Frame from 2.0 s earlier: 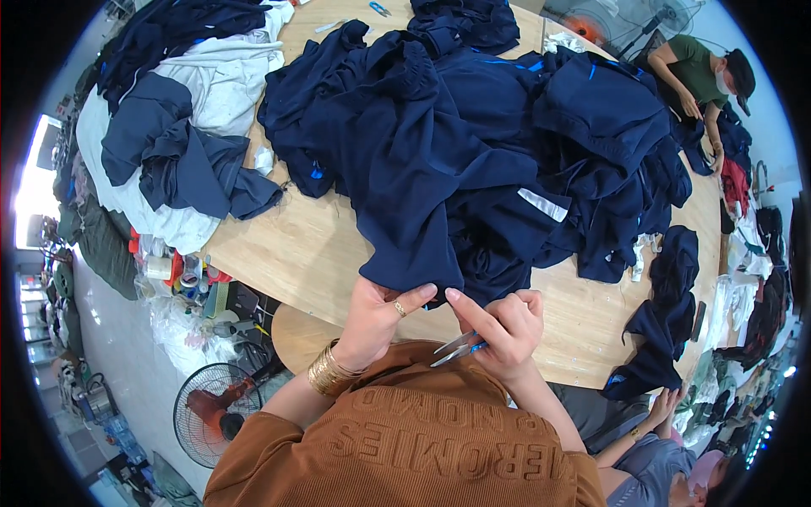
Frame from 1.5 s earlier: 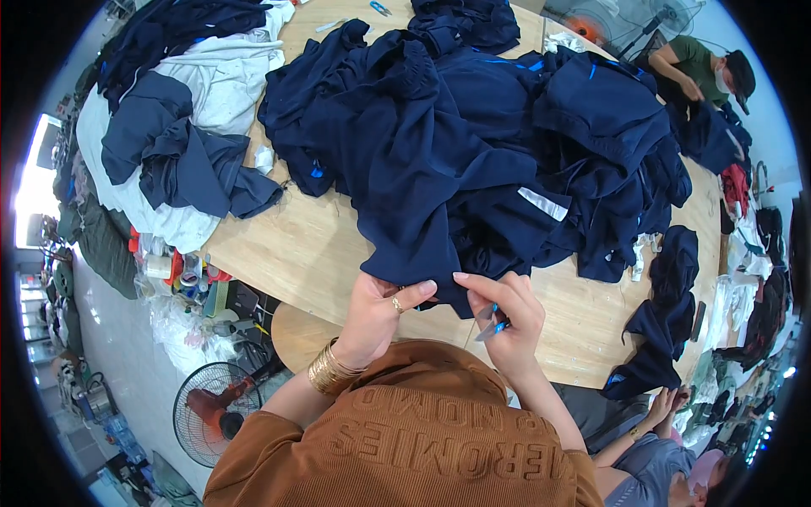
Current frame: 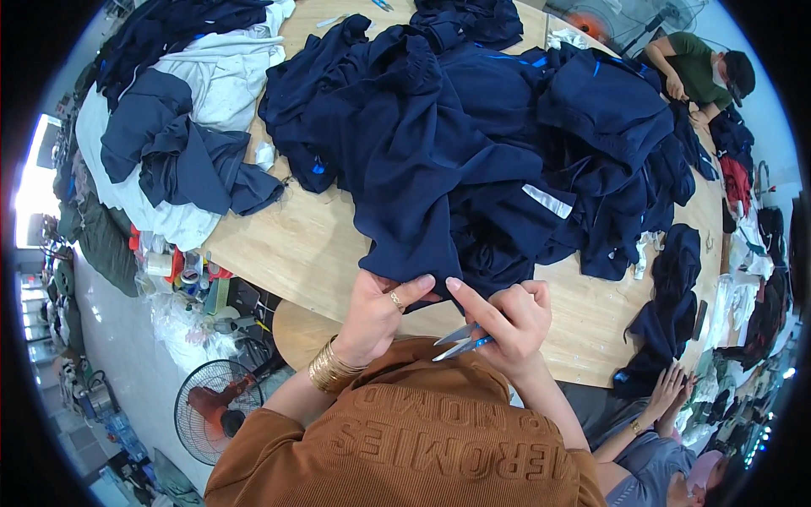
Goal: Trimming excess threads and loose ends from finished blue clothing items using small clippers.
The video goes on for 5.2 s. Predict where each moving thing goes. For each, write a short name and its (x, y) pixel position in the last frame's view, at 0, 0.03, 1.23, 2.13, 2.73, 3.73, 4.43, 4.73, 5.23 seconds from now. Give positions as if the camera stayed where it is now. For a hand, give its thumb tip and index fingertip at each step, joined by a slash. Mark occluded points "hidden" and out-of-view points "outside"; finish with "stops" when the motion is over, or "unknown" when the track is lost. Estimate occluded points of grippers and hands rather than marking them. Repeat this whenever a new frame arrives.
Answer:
navy blue garment: (408, 209) (408, 209) (425, 223) (529, 341) (531, 300) (512, 334) (483, 336) (498, 326) (475, 314)
blue thread clippers: (464, 341) (464, 341) (568, 293) stops
white fabric strip: hidden hidden hidden hidden hidden (649, 262) (498, 301) (511, 308) (518, 319)
left hand: (426, 278)/(425, 249) (426, 278)/(425, 249) (418, 291)/(418, 261) (551, 335)/(529, 351) (534, 301)/(521, 318) (533, 310)/(520, 328) (510, 288)/(502, 326) (517, 285)/(515, 305) (515, 328)/(515, 318)
right hand: (472, 314)/(459, 285) (472, 314)/(460, 285) (446, 277)/(452, 268) (587, 297)/(584, 294) (641, 254)/(641, 257) (675, 276)/(673, 270) (516, 323)/(516, 308) (522, 331)/(518, 328) (526, 314)/(526, 309)

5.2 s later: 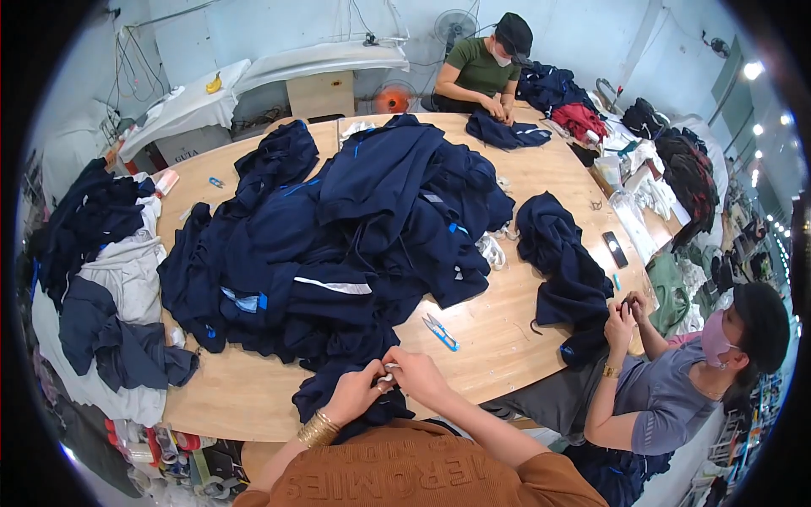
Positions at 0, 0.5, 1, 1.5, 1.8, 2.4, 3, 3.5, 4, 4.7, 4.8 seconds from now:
navy blue garment: (348, 387) (337, 388) (333, 393) (328, 399) (321, 402) (324, 403) (317, 402) (322, 400) stops
white fabric strip: (387, 374) (404, 374) (379, 362) (380, 384) (380, 376) (394, 378) (379, 381) (389, 384) (396, 376) (390, 377) (386, 373)
right hand: (389, 367)/(388, 363) (401, 377)/(398, 371) (391, 383)/(396, 376) (385, 399)/(388, 394) (390, 388)/(393, 385) (389, 365)/(393, 365) (393, 385)/(393, 381) (398, 386)/(397, 379) (403, 377)/(403, 370) (394, 378)/(391, 370) (392, 377)/(393, 370)

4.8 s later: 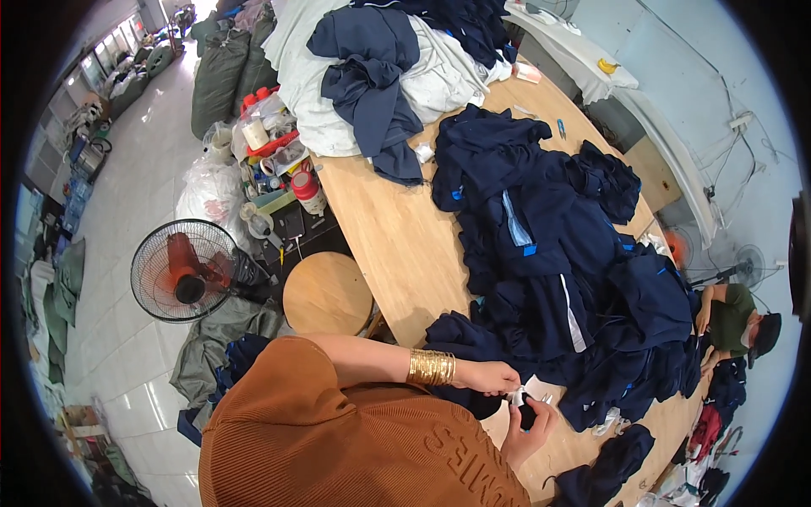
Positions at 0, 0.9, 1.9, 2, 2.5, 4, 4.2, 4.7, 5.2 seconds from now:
navy blue garment: (461, 345) (473, 360) (514, 398) (497, 394) (510, 403) (488, 380) (488, 377) (497, 385) (493, 383)
white fabric strip: (517, 397) (538, 392) (546, 424) (546, 425) (545, 428) (517, 380) (514, 379) (512, 389) (518, 372)
left hand: (517, 392)/(508, 400) (516, 386)/(523, 380) (523, 405)/(528, 393) (528, 397)/(541, 379) (532, 387)/(538, 388) (526, 359)/(512, 359) (527, 355)/(512, 357) (514, 385)/(504, 389) (510, 368)/(499, 372)
right hand: (517, 404)/(524, 402) (563, 406)/(553, 424) (580, 405)/(563, 405) (571, 385)/(551, 390) (583, 404)/(562, 412) (521, 406)/(515, 413) (501, 405)/(504, 412) (526, 388)/(524, 391) (516, 387)/(521, 389)

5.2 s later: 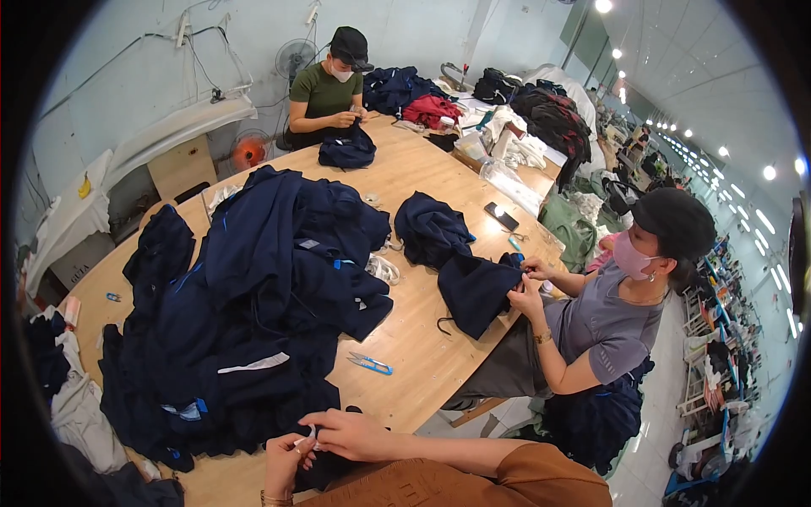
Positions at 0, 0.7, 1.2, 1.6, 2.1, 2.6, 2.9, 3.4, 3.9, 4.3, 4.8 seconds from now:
navy blue garment: (323, 463) (324, 456) (324, 459) (323, 464) (322, 443) (298, 441) (372, 409) (471, 482) outside outside outside
left hand: (310, 439)/(316, 447) (322, 443)/(322, 439) (320, 439)/(325, 441) (326, 446)/(328, 449) (317, 436)/(305, 430) (277, 424)/(280, 420) (254, 397)/(270, 394) (350, 438)/(352, 439) (344, 430)/(343, 433) (344, 429)/(343, 433) (350, 443)/(352, 444)
right hand: (321, 447)/(322, 440) (330, 435)/(330, 428) (330, 446)/(331, 435) (332, 449)/(342, 445) (323, 428)/(336, 430) (313, 471)/(300, 439) (373, 422)/(365, 387) (488, 469)/(503, 471) outside (461, 492)/(458, 503) (427, 445)/(428, 444)

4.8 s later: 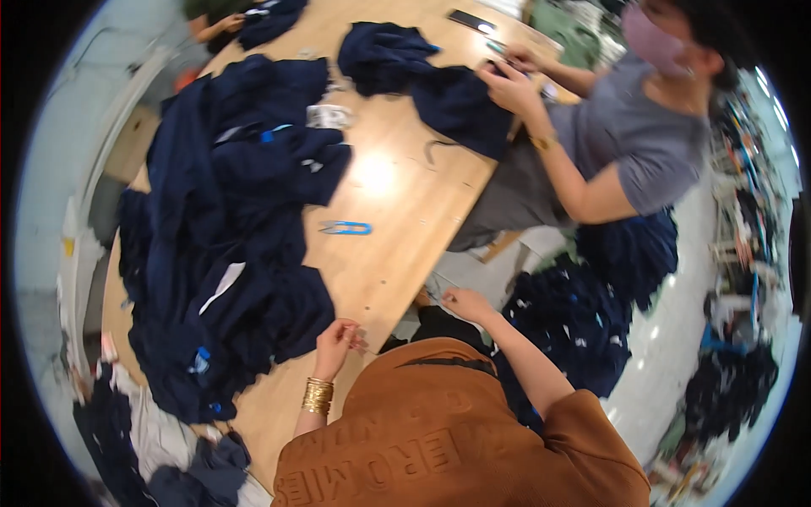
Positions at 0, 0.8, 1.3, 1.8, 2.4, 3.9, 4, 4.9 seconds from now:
left hand: (352, 327)/(356, 327) (351, 334)/(344, 335) (353, 332)/(353, 336) (394, 339)/(392, 341) (445, 365)/(448, 359) (591, 377)/(611, 363) (584, 368)/(607, 358) (581, 331)/(598, 334)
right hand: (441, 302)/(444, 298) (407, 307)/(405, 302) (446, 319)/(447, 317) (486, 374)/(485, 375) (462, 420)/(459, 420) (507, 456)/(505, 455) (525, 451)/(523, 451) (565, 431)/(564, 426)

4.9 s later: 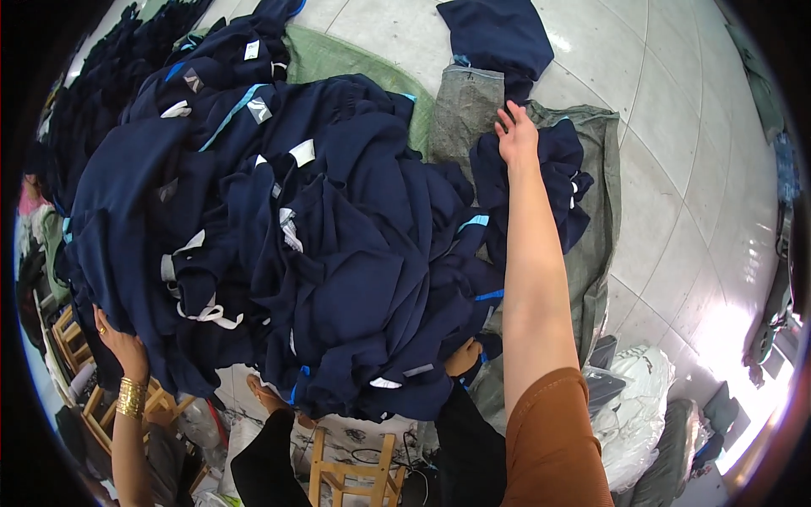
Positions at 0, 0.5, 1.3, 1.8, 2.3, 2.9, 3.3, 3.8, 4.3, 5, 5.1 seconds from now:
navy blue garment: (545, 171) (546, 171) (524, 205) (524, 205) (524, 205) (524, 205) (524, 205) (524, 205) (524, 205) hidden hidden
left hand: (126, 329)/(101, 304) (156, 317)/(120, 284) outside outside outside/(242, 499) (218, 505)/(216, 491) outside/(203, 495) outside outside outside outside

